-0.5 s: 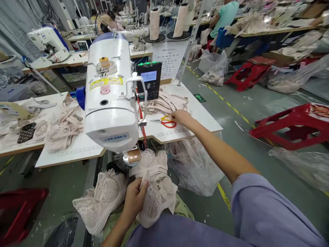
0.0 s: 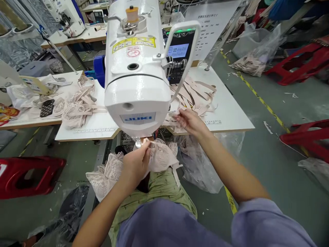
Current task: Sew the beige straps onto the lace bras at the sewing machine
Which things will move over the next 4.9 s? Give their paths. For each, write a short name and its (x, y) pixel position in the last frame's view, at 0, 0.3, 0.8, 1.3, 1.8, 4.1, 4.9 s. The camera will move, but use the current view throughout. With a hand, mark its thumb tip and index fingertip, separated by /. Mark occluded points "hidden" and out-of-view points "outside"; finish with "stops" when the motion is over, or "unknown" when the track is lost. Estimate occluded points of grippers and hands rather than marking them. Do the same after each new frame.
beige lace bra: (162, 158) (154, 165) (153, 161) (153, 164) (149, 160) (150, 162) (154, 159)
beige bra strap: (176, 115) (193, 81) (208, 73) (190, 96) hidden hidden (150, 141)
left hand: (147, 150)/(149, 142) (146, 149)/(147, 142) (145, 149)/(146, 141) (146, 151)/(146, 141) (144, 153)/(146, 141) (144, 145)/(148, 141) (140, 150)/(144, 146)
right hand: (177, 111)/(182, 114) (201, 67)/(203, 74) (233, 10)/(234, 16) (192, 85)/(195, 86) (150, 128)/(152, 129) (148, 126)/(148, 126) (148, 126)/(146, 124)

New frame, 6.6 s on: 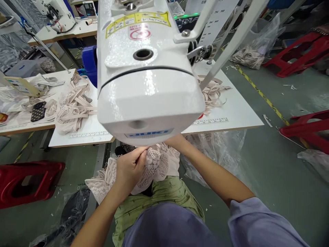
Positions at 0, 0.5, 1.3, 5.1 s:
left hand: (144, 152)/(149, 147) (143, 153)/(148, 147) (140, 150)/(139, 147) unknown

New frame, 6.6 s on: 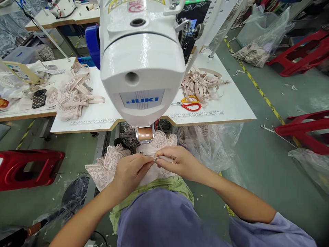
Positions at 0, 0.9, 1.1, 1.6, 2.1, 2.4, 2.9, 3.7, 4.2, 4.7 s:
beige lace bra: (154, 170) (151, 153) (151, 152) (150, 152) (156, 144) (157, 143) (153, 144) (153, 157) (111, 188) (136, 169)
beige bra strap: (158, 158) (151, 134) (152, 134) (150, 134) hidden hidden hidden (162, 129) (111, 158) (130, 152)
left hand: (152, 162)/(153, 162) (133, 144)/(143, 138) (135, 143)/(145, 137) (136, 145)/(145, 136) (140, 141)/(143, 133) (140, 140)/(143, 134) (137, 142)/(141, 133) (141, 146)/(144, 150) (104, 167)/(112, 165) (128, 157)/(132, 160)
right hand: (156, 161)/(155, 164) (149, 133)/(152, 139) (148, 134)/(147, 135) (154, 140)/(157, 126) (152, 126)/(146, 127) (152, 125)/(143, 123) (151, 127)/(144, 124) (156, 145)/(156, 148) (114, 175)/(112, 165) (133, 161)/(132, 159)

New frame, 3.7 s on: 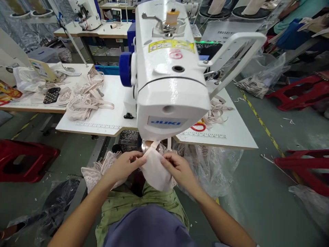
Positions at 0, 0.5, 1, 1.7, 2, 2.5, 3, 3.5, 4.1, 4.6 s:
beige lace bra: (157, 170) (111, 197) (136, 180) (145, 178) (155, 171) (154, 176) (152, 181) (149, 181) (148, 178) (153, 179)
beige bra strap: (169, 144) (116, 165) (132, 161) (141, 163) hidden hidden hidden hidden hidden hidden
red and yellow scissors: (198, 126) (198, 126) (198, 126) (198, 126) (198, 126) (187, 128) (174, 188) (166, 185) (158, 183) (189, 141)
left hand: (147, 157)/(148, 161) (109, 174)/(116, 172) (130, 165)/(132, 170) (137, 167)/(141, 170) (142, 163)/(140, 169) unknown
right hand: (161, 159)/(160, 162) (116, 184)/(115, 172) (134, 171)/(133, 169) (140, 169)/(137, 167) (174, 141)/(167, 137) (188, 129)/(187, 127) (180, 190)/(176, 177) (167, 188)/(163, 178) (160, 185)/(156, 176) (188, 144)/(189, 139)

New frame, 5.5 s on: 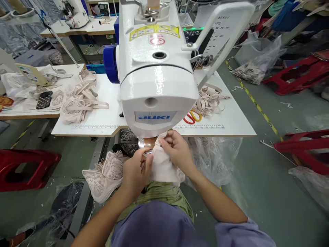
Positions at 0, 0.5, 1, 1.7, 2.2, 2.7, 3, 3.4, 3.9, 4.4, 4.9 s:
beige lace bra: (163, 165) (159, 154) (162, 152) (159, 152) (160, 154) (165, 157) (185, 171) (172, 197) (157, 187) (156, 190) (154, 171)
beige bra strap: (158, 141) hidden hidden hidden (166, 133) (166, 131) hidden hidden hidden hidden hidden
beige bra strap: hidden hidden hidden hidden hidden hidden hidden (198, 101) (186, 158) (165, 162) (161, 143)
left hand: (151, 156)/(152, 154) (147, 149)/(148, 142) (146, 149)/(147, 143) (144, 149)/(145, 145) (147, 150)/(148, 146) (145, 158)/(149, 155) (145, 167)/(144, 161) (173, 173)/(175, 179) (155, 164)/(152, 173) (157, 176)/(157, 178) (148, 156)/(155, 148)
right hand: (159, 140)/(161, 139) (153, 128)/(154, 127) (154, 126)/(154, 126) (161, 129)/(161, 128) (175, 157)/(172, 151) (192, 174)/(193, 173) (198, 172)/(194, 172) (196, 108)/(197, 109) (184, 158)/(176, 160) (160, 173)/(153, 172) (164, 135)/(159, 137)

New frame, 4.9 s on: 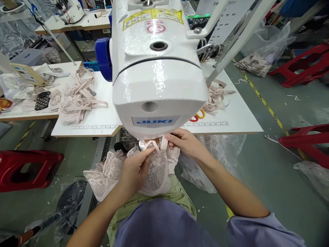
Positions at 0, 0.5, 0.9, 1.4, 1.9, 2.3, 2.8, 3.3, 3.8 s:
beige lace bra: (156, 173) (157, 172) (158, 169) (159, 167) (158, 166) (158, 161) (159, 161) (162, 157) (162, 157)
beige bra strap: (162, 144) (156, 147) (158, 145) (159, 144) (159, 144) hidden hidden hidden hidden
left hand: (149, 158)/(156, 149) (151, 156)/(156, 148) (151, 152)/(156, 145) (151, 147)/(156, 142) (150, 148)/(156, 143) (145, 150)/(149, 146) (147, 152)/(152, 147) (151, 157)/(149, 143) (158, 158)/(156, 142)
right hand: (165, 135)/(160, 137) (155, 127)/(159, 129) (155, 127)/(156, 128) unknown

